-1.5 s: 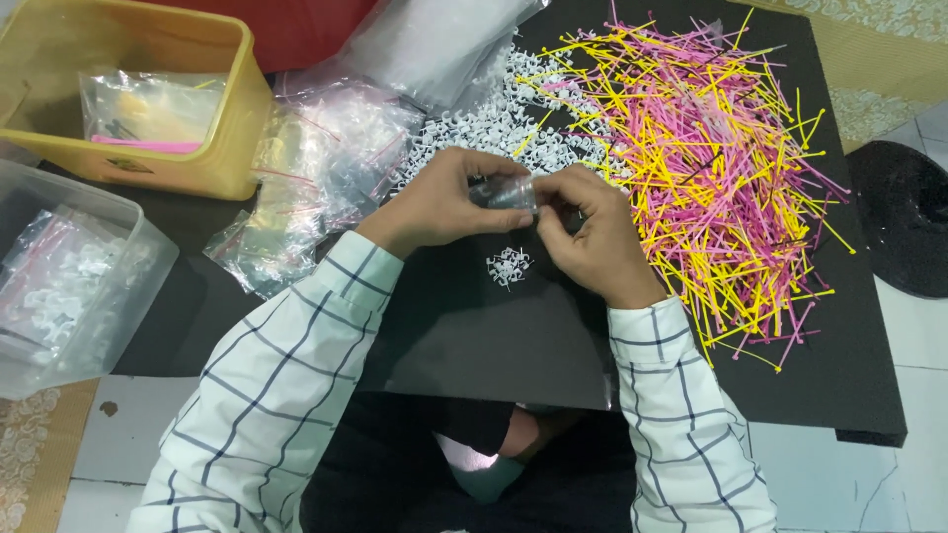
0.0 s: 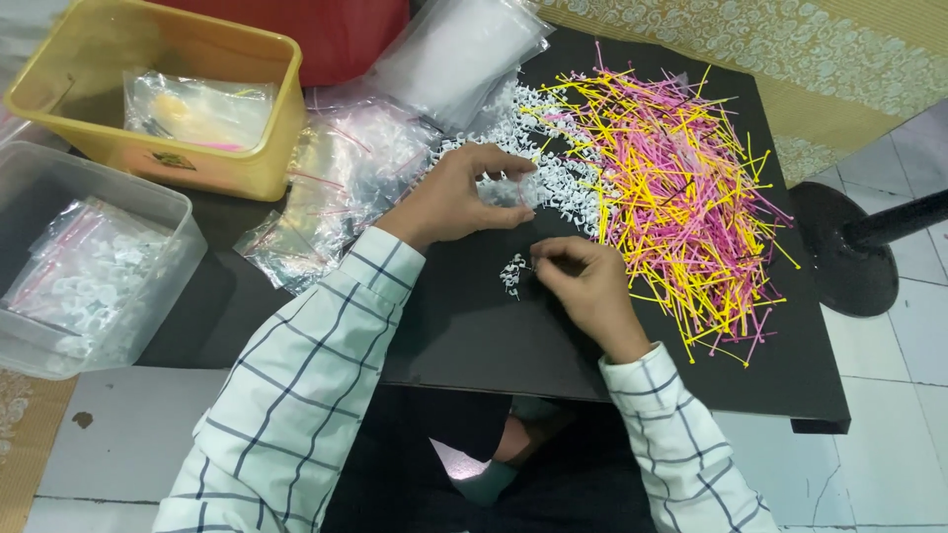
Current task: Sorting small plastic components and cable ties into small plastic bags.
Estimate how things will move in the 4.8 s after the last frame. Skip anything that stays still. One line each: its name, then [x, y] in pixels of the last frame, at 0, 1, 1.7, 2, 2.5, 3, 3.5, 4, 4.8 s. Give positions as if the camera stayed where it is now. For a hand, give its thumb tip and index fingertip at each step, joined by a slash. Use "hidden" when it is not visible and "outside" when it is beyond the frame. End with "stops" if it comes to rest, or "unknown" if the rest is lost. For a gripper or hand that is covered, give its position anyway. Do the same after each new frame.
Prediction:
small clear zip bag: [508, 191] [523, 204] [512, 197] [512, 199] [532, 210] [514, 198] [516, 202] stops
small batch of white plastic clips: [515, 272] [513, 273] [507, 276] [513, 279] [553, 198] hidden hidden hidden hidden
left hand: [530, 215]/[532, 168] [546, 219]/[544, 177] [538, 210]/[535, 170] [535, 216]/[535, 171] [551, 229]/[553, 184] [539, 211]/[539, 171] [537, 215]/[537, 178] stops
right hand: [539, 264]/[534, 255] [566, 189]/[552, 177] [524, 290]/[507, 289] [525, 284]/[519, 280] [566, 201]/[564, 185] [530, 301]/[498, 266] [522, 294]/[513, 290] [534, 288]/[506, 252] [530, 274]/[525, 268]

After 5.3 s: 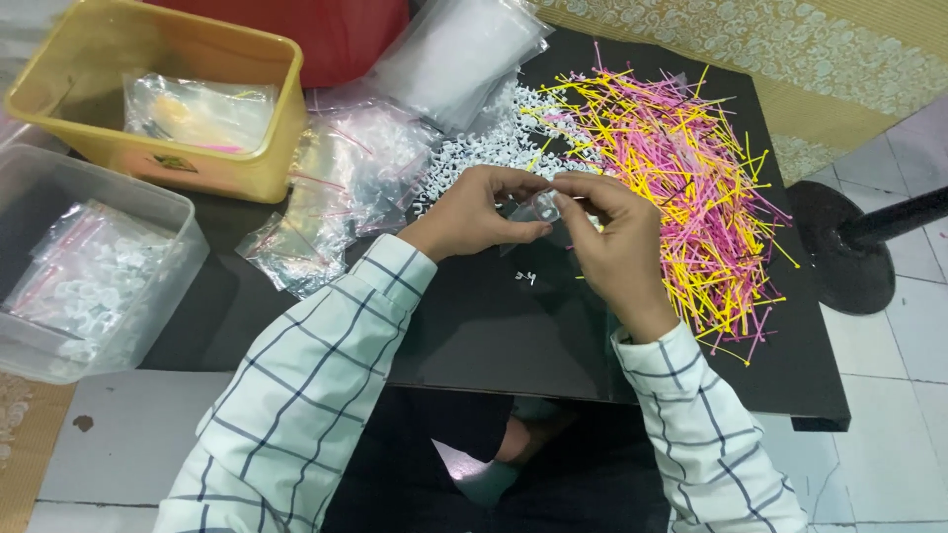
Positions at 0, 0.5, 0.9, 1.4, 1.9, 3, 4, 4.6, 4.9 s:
small clear zip bag: [530, 212] [525, 209] [525, 209] [533, 215] [532, 218] [539, 232] [544, 223] [512, 237] [424, 229]
small batch of white plastic clips: hidden hidden hidden hidden hidden [525, 258] [562, 241] [518, 265] [422, 270]
left hand: [552, 229]/[551, 187] [546, 225]/[547, 186] [545, 225]/[547, 187] [554, 236]/[554, 192] [552, 237]/[554, 195] [549, 220]/[565, 189] [538, 202]/[537, 200] [479, 240]/[475, 214] [385, 253]/[376, 201]
right hand: [557, 197]/[552, 186] [538, 296]/[507, 284] [530, 294]/[524, 293] [569, 203]/[559, 190] [554, 292]/[540, 283] [578, 207]/[573, 210] [553, 243]/[560, 226] [533, 255]/[541, 237] [442, 255]/[450, 228]

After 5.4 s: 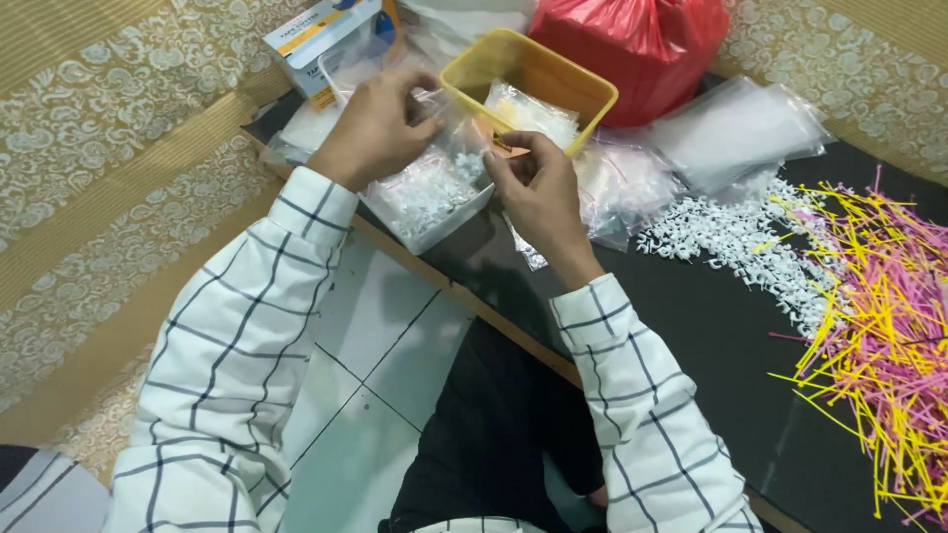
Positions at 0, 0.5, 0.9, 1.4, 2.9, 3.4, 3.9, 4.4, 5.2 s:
small clear zip bag: [456, 142] [424, 180] [424, 180] [424, 180] [424, 180] [424, 180] hidden hidden hidden
left hand: [441, 121]/[444, 90] [556, 191]/[559, 162] [689, 265]/[694, 244] [770, 251]/[758, 216] [784, 278]/[753, 294] [791, 288]/[762, 301] outside/[943, 306] [935, 287]/[901, 302] outside/[929, 307]
right hand: [487, 151]/[497, 140] [682, 226]/[681, 220] [790, 262]/[792, 259] [795, 273]/[800, 263] [811, 286]/[809, 287] [804, 282]/[807, 278] outside outside outside

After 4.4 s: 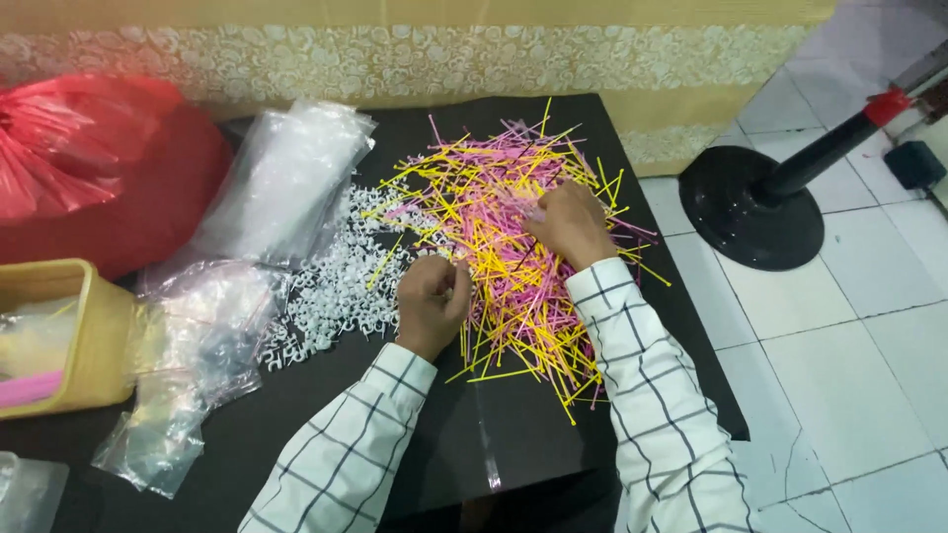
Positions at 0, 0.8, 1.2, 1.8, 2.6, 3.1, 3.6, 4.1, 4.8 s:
bunch of white cable ties: [530, 210] [549, 211] [517, 232] [517, 236] [515, 241] [474, 231] [500, 247] [479, 242] [457, 236]
left hand: [462, 264]/[451, 294] [470, 261]/[465, 289] [497, 264]/[499, 226] [515, 257]/[530, 263] [511, 258]/[520, 250] [478, 236]/[489, 225] [498, 257]/[512, 251] [469, 254]/[488, 259] [454, 251]/[470, 250]
right hand: [522, 226]/[538, 214] [540, 209]/[544, 204] [501, 239]/[510, 249] [509, 234]/[510, 229] [545, 205]/[543, 199] [535, 217]/[533, 203] [510, 208]/[499, 203] [561, 208]/[556, 201] [533, 235]/[535, 232]

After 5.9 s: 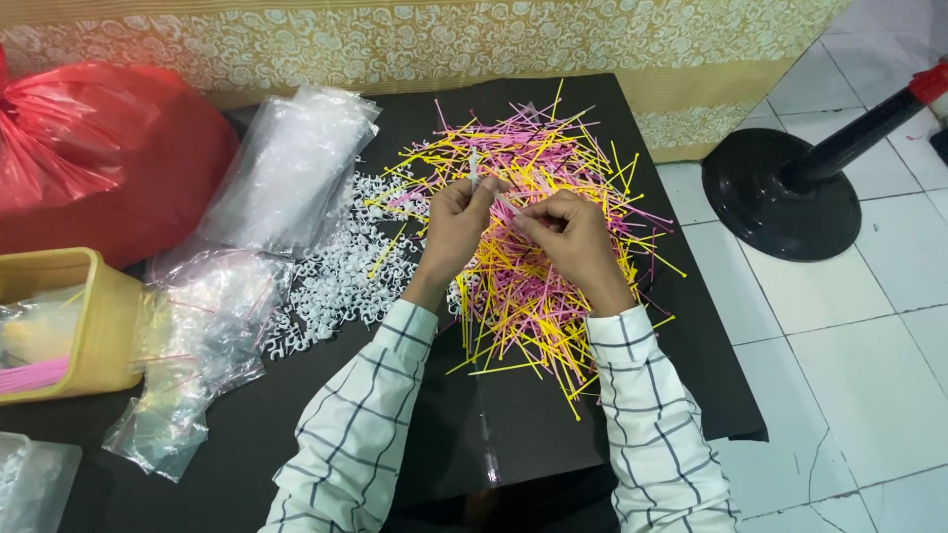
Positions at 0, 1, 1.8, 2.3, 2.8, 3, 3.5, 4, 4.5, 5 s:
bunch of white cable ties: [474, 178] [505, 190] [494, 200] [486, 198] [482, 196] [476, 194] [492, 201] [484, 197] [487, 198] [498, 204]
left hand: [491, 179]/[509, 189] [512, 194]/[524, 221] [497, 202]/[509, 212] [495, 205]/[503, 212] [493, 199]/[505, 208] [499, 190]/[508, 192] [524, 201]/[526, 189] [510, 199]/[513, 201] [513, 197]/[520, 199] [522, 207]/[528, 199]
right hand: [515, 221]/[515, 214] [551, 187]/[541, 182] [565, 195]/[567, 194] [547, 203]/[560, 196] [543, 188]/[552, 191] [538, 185]/[539, 193] [523, 204]/[518, 218] [532, 200]/[524, 217] [534, 197]/[540, 217] [523, 198]/[525, 208]

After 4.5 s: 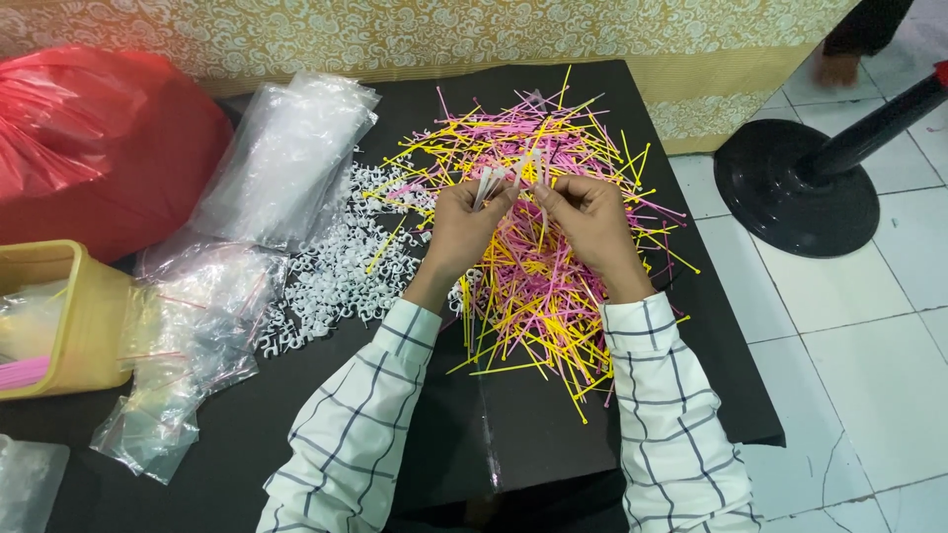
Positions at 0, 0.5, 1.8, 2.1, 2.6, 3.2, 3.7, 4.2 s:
bunch of white cable ties: [487, 190] [499, 196] [501, 189] [506, 191] [525, 203] [503, 191] [469, 156] [462, 169]
left hand: [514, 188]/[522, 190] [524, 199]/[530, 190] [522, 194]/[527, 206] [525, 202]/[526, 216] [533, 212]/[538, 234] [510, 179]/[522, 172] [483, 165]/[494, 172] [475, 178]/[490, 186]
right hand: [536, 188]/[543, 209] [525, 189]/[528, 199] [526, 211]/[513, 209] [568, 170]/[555, 129] [557, 175]/[522, 167] [582, 187]/[528, 189] [571, 177]/[563, 167] [547, 209]/[551, 210]

